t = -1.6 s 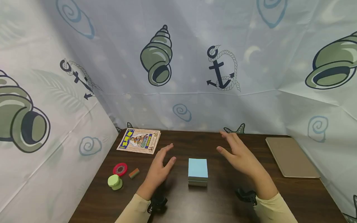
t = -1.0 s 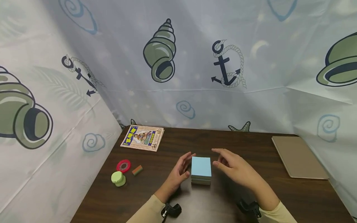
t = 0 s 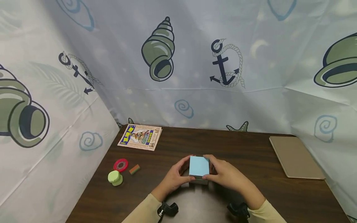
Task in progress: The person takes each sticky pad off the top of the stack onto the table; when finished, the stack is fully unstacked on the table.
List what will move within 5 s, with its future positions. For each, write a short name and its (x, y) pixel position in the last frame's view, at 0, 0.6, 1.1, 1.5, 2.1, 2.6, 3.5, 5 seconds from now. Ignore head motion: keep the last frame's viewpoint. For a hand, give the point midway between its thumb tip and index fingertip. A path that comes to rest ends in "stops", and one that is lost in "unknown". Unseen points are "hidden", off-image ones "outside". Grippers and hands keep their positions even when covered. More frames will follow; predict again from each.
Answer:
blue sticky note pad: (199, 166) (203, 164) (207, 154) (217, 143) (208, 139) (201, 143) stops
right hand: (198, 166) (201, 162) (210, 149) (222, 144) (209, 142) (203, 147) (202, 149) (196, 163)

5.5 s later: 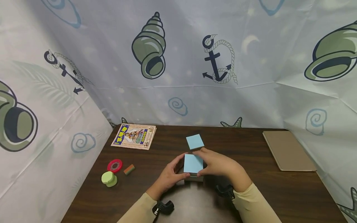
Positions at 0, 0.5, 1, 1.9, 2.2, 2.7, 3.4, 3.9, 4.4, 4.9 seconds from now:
blue sticky note pad: (194, 164) (196, 162) (196, 158) (195, 149) (200, 142) (211, 134) (214, 138) stops
right hand: (190, 164) (193, 162) (193, 157) (193, 148) (197, 140) (208, 132) (212, 137) (213, 139) (211, 142) (211, 142)

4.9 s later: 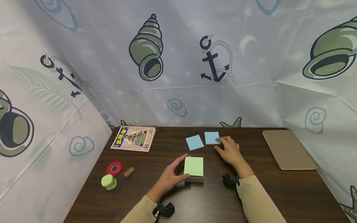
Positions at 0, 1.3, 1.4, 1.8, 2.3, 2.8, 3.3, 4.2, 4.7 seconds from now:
green sticky note pad: (194, 166) (194, 166) (194, 166) (194, 166) (194, 166) (194, 166) (198, 163) (210, 148) (224, 138)
right hand: (211, 143) (198, 154) (196, 156) (193, 162) (192, 168) (193, 168) (197, 162) (207, 145) (224, 134)

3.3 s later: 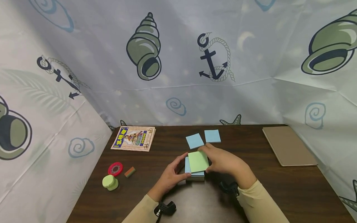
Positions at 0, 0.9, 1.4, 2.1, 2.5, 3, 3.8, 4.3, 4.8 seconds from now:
green sticky note pad: (198, 162) (210, 146) (223, 136) (235, 135) (232, 135) (229, 135) stops
right hand: (197, 161) (207, 143) (223, 132) (233, 133) (231, 134) (227, 137) (224, 135) (210, 136) (192, 153)

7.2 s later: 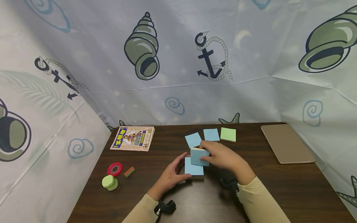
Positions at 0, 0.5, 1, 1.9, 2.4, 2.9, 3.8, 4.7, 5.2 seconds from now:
blue sticky note pad: (200, 157) (220, 143) (235, 136) (246, 139) (247, 141) (247, 140) hidden (249, 142) (249, 142)
right hand: (196, 156) (213, 137) (232, 134) (245, 136) (244, 140) (244, 140) (226, 136) (193, 157) (189, 166)

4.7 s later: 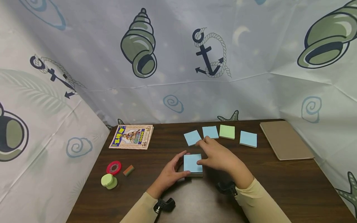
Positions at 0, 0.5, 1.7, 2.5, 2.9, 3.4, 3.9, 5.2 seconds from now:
blue sticky note pad: (192, 163) (192, 163) (193, 162) (202, 155) (216, 152) (216, 151) (213, 151) (212, 152)
right hand: (192, 154) (188, 164) (189, 163) (198, 156) (211, 152) (211, 152) (208, 153) (211, 148)

